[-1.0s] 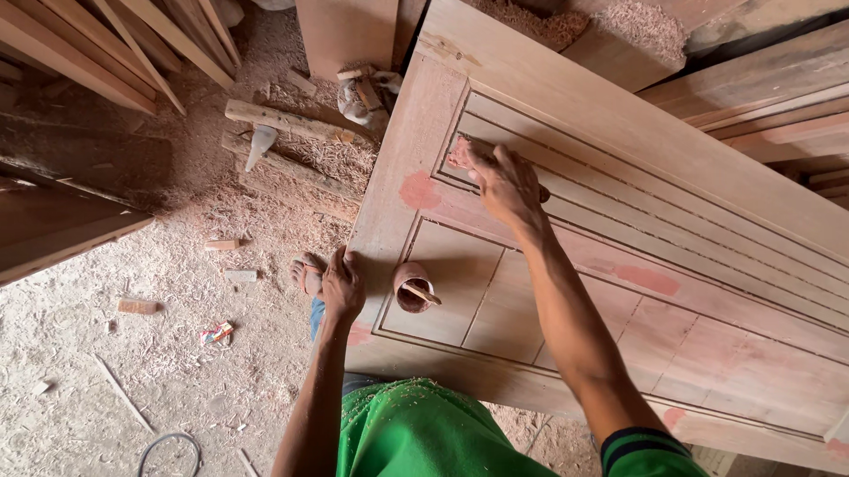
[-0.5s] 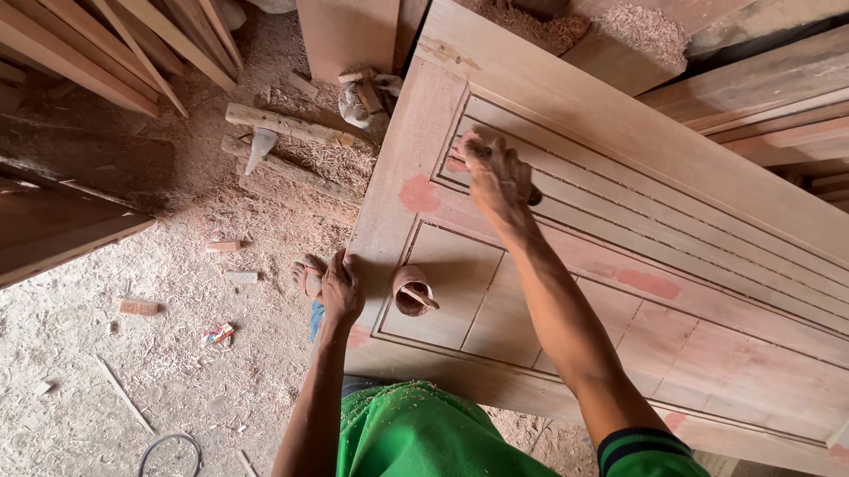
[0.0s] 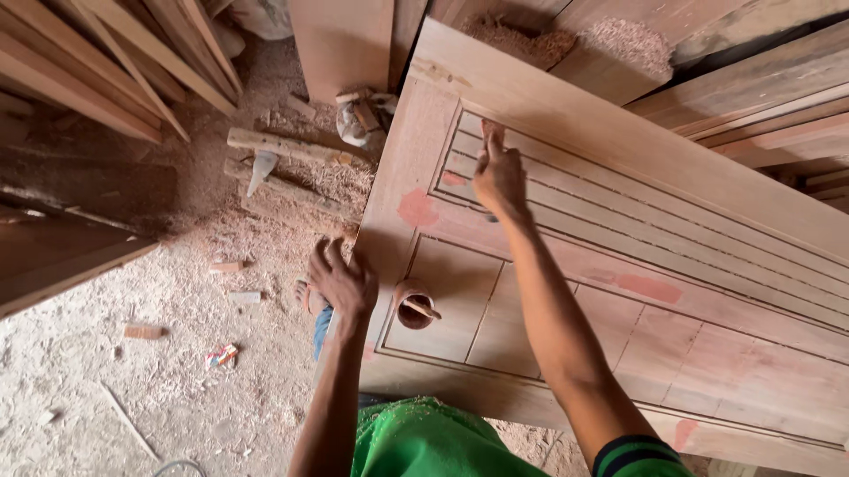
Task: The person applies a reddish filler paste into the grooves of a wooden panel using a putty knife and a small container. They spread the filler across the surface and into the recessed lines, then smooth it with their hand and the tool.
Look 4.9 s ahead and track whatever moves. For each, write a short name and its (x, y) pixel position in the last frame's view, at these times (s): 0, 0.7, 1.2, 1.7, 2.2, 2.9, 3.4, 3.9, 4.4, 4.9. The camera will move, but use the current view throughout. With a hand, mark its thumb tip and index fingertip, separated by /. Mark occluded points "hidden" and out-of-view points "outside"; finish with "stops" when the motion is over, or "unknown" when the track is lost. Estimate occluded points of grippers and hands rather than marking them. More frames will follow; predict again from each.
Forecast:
putty knife: (492, 156) (496, 141) (500, 130) (506, 127) (479, 304) (447, 321) (445, 327) (444, 327) (446, 357) (467, 365)
small filler container with stirring stick: (415, 305) (415, 305) (415, 305) (415, 305) (415, 305) (422, 314) (424, 318) (430, 327) (430, 335) (443, 332)
left hand: (358, 231)/(338, 215) (380, 173)/(341, 151) (382, 175)/(339, 150) (384, 171)/(337, 147) (362, 198)/(350, 166) (439, 324)/(425, 288) (439, 319)/(440, 296) (444, 323)/(438, 298) (448, 325)/(427, 305) (457, 328)/(434, 299)
right hand: (478, 143)/(487, 105) (482, 135)/(493, 97) (483, 119)/(475, 116) (487, 126)/(476, 120) (482, 315)/(474, 319) (450, 325)/(446, 313) (432, 323)/(432, 302) (437, 333)/(447, 340) (459, 352)/(461, 376) (485, 385)/(469, 391)

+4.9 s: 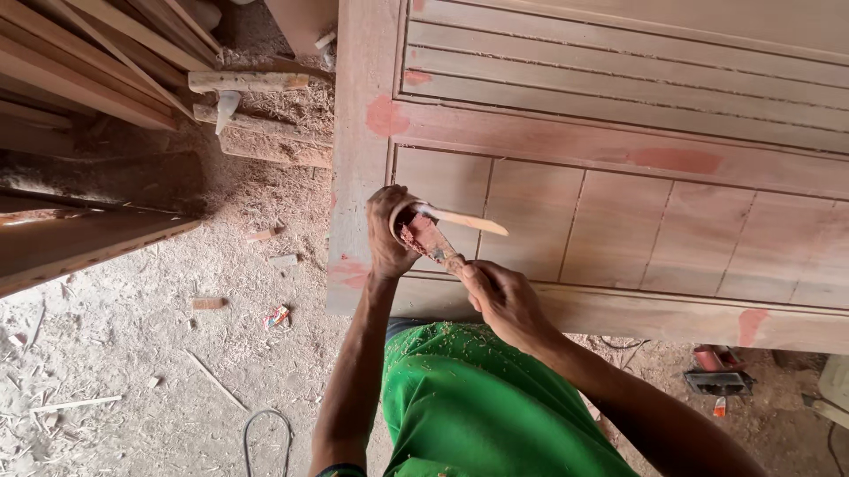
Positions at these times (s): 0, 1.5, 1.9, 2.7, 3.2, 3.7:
putty knife: (447, 256) outside outside outside outside outside
small filler container with stirring stick: (411, 223) hidden (421, 136) stops
left hand: (437, 225)/(402, 194) (336, 150)/(337, 170) (339, 157)/(336, 175) (336, 155)/(337, 179) (341, 159)/(337, 179) (338, 154)/(338, 171)
right hand: (465, 271)/(456, 283) outside outside outside outside (413, 14)/(399, 15)

